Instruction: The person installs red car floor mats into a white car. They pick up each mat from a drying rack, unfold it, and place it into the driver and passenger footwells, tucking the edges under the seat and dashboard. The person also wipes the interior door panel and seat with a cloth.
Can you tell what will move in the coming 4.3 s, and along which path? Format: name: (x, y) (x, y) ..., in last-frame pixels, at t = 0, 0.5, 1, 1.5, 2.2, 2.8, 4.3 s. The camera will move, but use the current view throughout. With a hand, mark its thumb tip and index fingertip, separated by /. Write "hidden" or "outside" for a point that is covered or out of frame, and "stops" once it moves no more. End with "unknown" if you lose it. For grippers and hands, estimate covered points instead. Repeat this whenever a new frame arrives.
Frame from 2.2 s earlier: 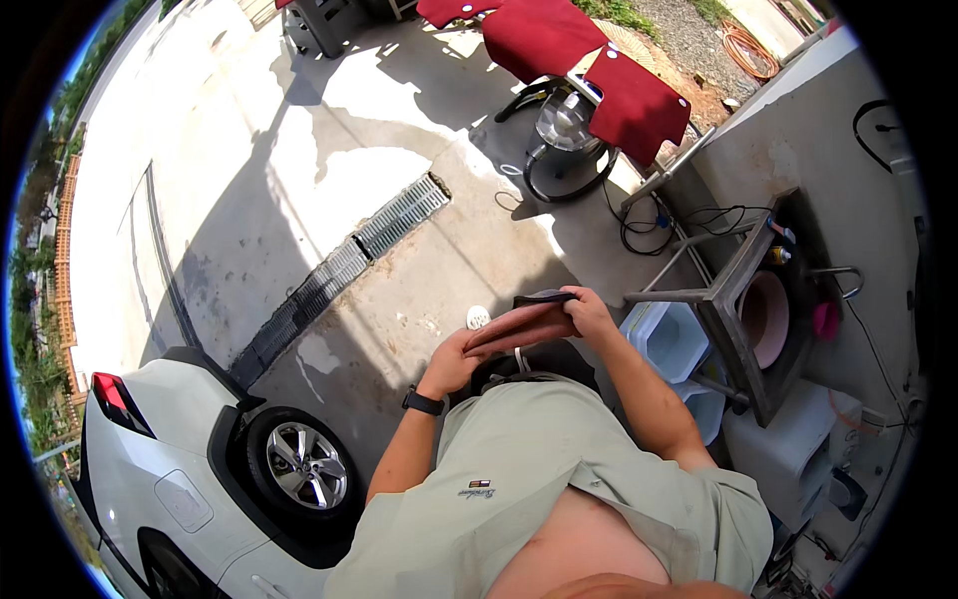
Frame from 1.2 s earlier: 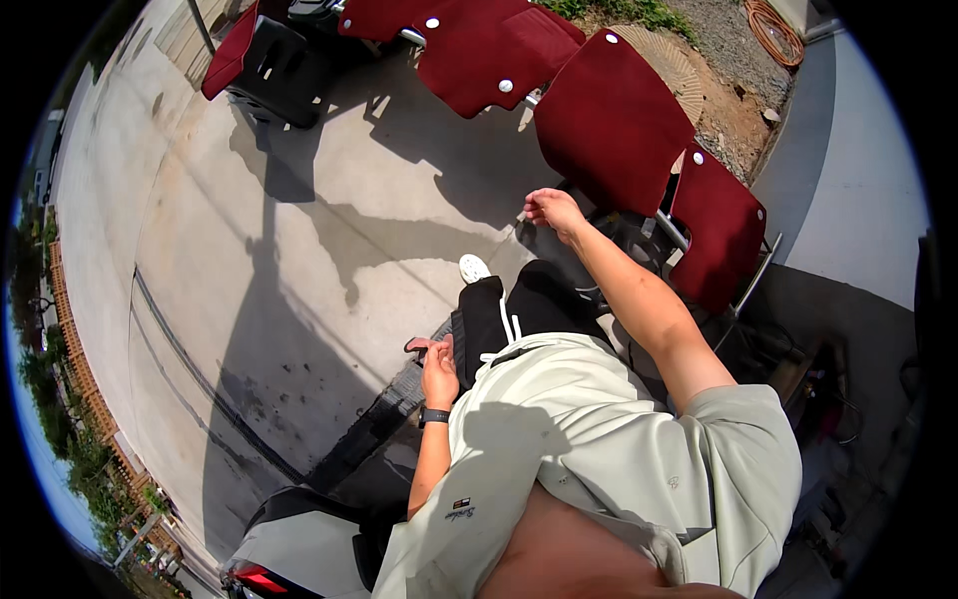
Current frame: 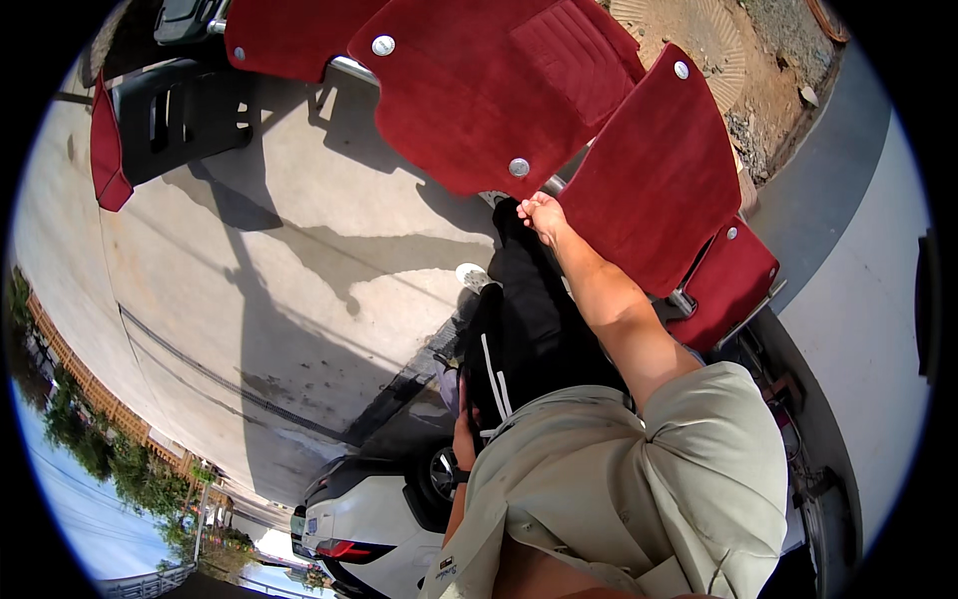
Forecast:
pink and gray cleaning cloth: (452, 389) (454, 388) (454, 389) (458, 332) (442, 237) (287, 476) (409, 411)
red floor mat with heel pad: (494, 87) (494, 87) (492, 66) (504, 63) (513, 72) (378, 156) (548, 141)
left hand: (467, 415)/(476, 409) (470, 416)/(479, 413) (465, 413)/(477, 410) (463, 374)/(465, 356) (398, 205)/(393, 166) (200, 307)/(219, 283) (502, 373)/(518, 310)
right hand: (523, 194)/(523, 201) (533, 188)/(530, 204) (564, 124)/(574, 134) (561, 122)/(562, 112) (486, 176)/(490, 151) (576, 100)/(602, 85) (647, 131)/(627, 76)

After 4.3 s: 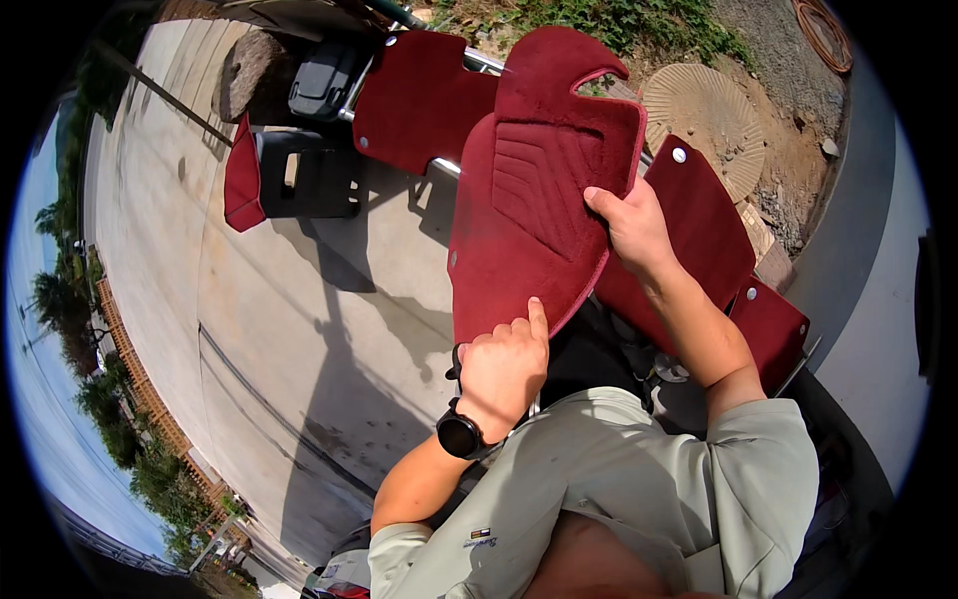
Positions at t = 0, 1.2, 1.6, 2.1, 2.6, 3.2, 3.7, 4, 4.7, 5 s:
pink and gray cleaning cloth: (457, 364) (508, 305) (506, 337) (442, 364) (448, 368) (554, 246) (559, 275) (546, 278) (492, 215) (467, 254)
red floor mat with heel pad: (539, 202) (538, 176) (541, 168) (541, 168) (541, 168) (541, 168) (534, 173) (533, 170) (533, 149) (562, 191)
left hand: (521, 348)/(532, 304) (521, 346)/(515, 332) (472, 353)/(463, 336) (399, 367)/(402, 351) (428, 384)/(421, 369) (450, 261)/(446, 253) (459, 174)/(449, 181) (459, 172)/(454, 178) (481, 230)/(505, 229) (455, 242)/(460, 236)
right hand: (589, 189)/(579, 163) (576, 237)/(585, 221) (496, 314)/(506, 316) (461, 340)/(467, 334) (476, 327)/(462, 332) (561, 254)/(557, 236) (577, 294)/(580, 283) (562, 290)/(562, 281) (479, 234)/(480, 227) (562, 276)/(575, 280)

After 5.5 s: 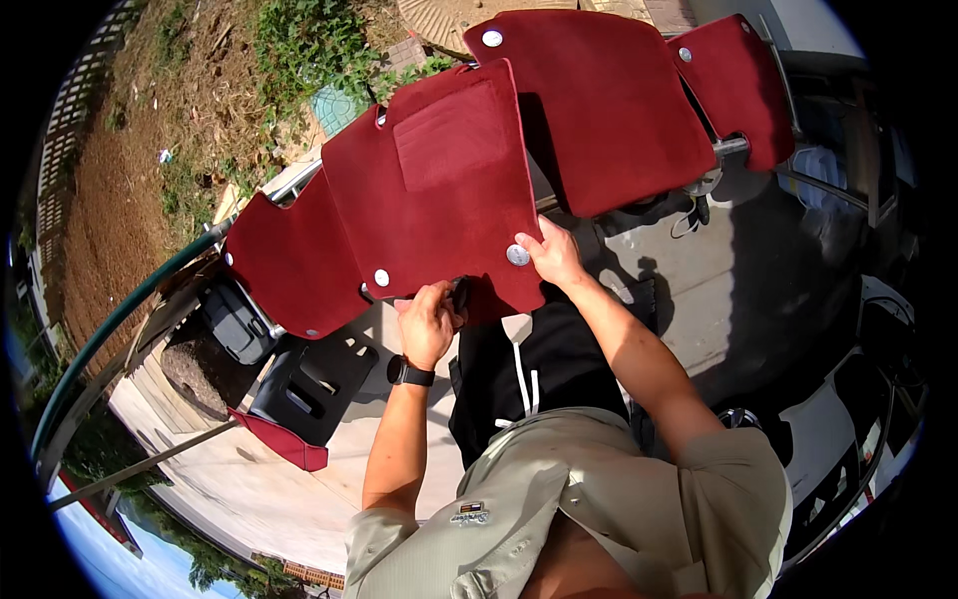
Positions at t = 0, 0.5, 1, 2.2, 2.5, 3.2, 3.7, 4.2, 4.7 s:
pink and gray cleaning cloth: (454, 299) (432, 274) hidden hidden (793, 472) (787, 465) (835, 433) (862, 407) (878, 403)
red floor mat with heel pad: (437, 195) (605, 294) (724, 431) (737, 501) (721, 515) (768, 438) (823, 412) (857, 421) (873, 393)
left hand: (442, 305)/(446, 283) (631, 370)/(618, 344) (748, 501)/(771, 501) (751, 505)/(765, 524) (754, 491)/(761, 512) (802, 449)/(804, 452) (848, 422)/(849, 416) (869, 407)/(870, 398) (885, 400)/(884, 394)
right hand: (518, 235)/(526, 224) (675, 391)/(713, 381) (764, 512)/(782, 519) (741, 572)/(746, 578) (742, 554)/(773, 539) (756, 498)/(763, 501) (797, 473)/(800, 476) (852, 471)/(855, 474) (868, 429)/(867, 430)

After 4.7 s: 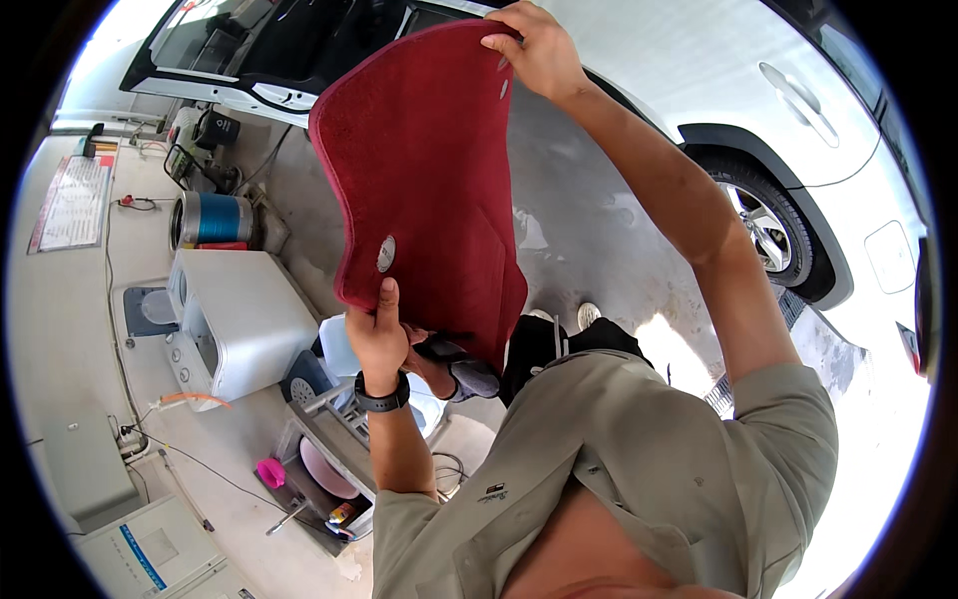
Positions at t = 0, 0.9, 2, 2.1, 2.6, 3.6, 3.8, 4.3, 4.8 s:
pink and gray cleaning cloth: (449, 368) (329, 30) (421, 14) (425, 2) outside outside outside outside (437, 3)
red floor mat with heel pad: (431, 187) outside outside outside outside outside outside outside outside
left hand: (385, 276)/(389, 273) outside outside/(422, 2) outside outside outside outside outside outside
right hand: (483, 55)/(484, 26) outside outside outside outside outside outside outside outside

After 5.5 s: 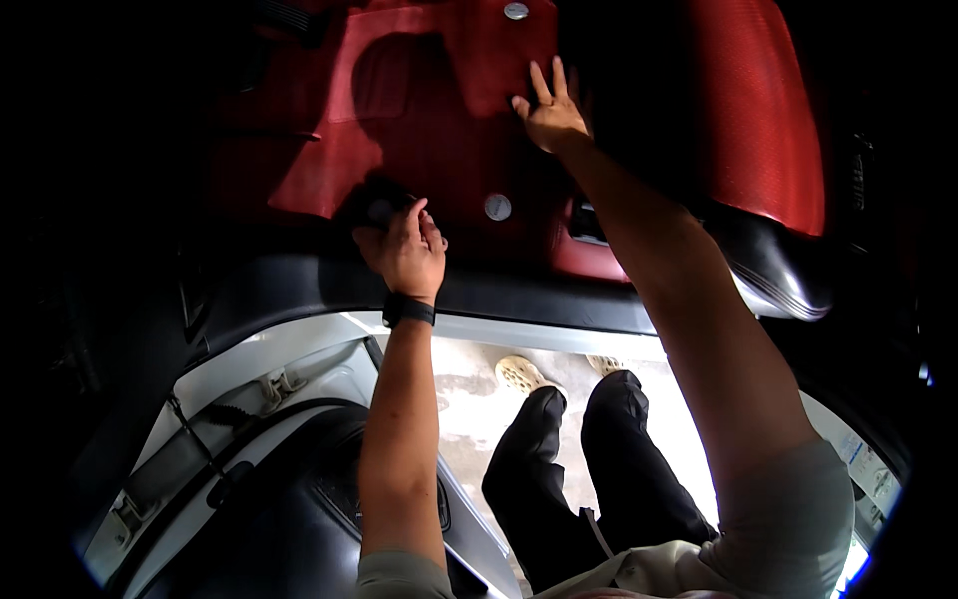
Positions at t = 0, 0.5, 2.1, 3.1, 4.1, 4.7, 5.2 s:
pink and gray cleaning cloth: (383, 225) (363, 157) (375, 191) (310, 191) (382, 65) (441, 103) (461, 135)
left hand: (428, 219)/(426, 204) (352, 193)/(341, 183) (441, 226)/(424, 217) (436, 224)/(422, 214) (438, 218)/(426, 212) (426, 202)/(420, 207) (415, 208)/(409, 205)
right hand: (521, 97)/(538, 62) (359, 142)/(353, 130) (335, 210)/(335, 213) (235, 192)/(224, 194) (382, 36)/(375, 29) (466, 113)/(446, 85) (476, 148)/(473, 115)

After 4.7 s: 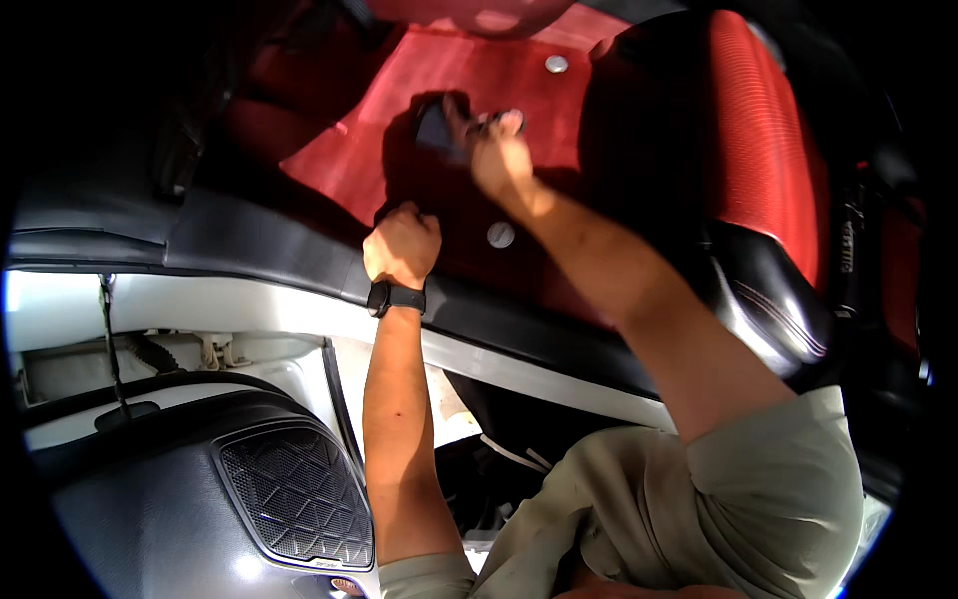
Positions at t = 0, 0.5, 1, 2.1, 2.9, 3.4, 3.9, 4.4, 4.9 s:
pink and gray cleaning cloth: (458, 129) (468, 165) (511, 385) (780, 344) (800, 322) (789, 238) (750, 99) (775, 124) (749, 170)
left hand: (420, 215)/(413, 221) (408, 220)/(402, 218) (405, 238)/(406, 235) (648, 336)/(644, 331) (632, 344)/(626, 340) (625, 350)/(617, 340) (613, 370)/(601, 359) (627, 381)/(593, 364) (621, 374)/(601, 368)
right hand: (478, 145)/(467, 113) (479, 180)/(484, 149) (562, 374)/(557, 355) (761, 368)/(782, 331) (778, 292)/(762, 283) (766, 189)/(776, 165) (693, 35)/(683, 22) (737, 119)/(730, 96) (727, 160)/(722, 155)

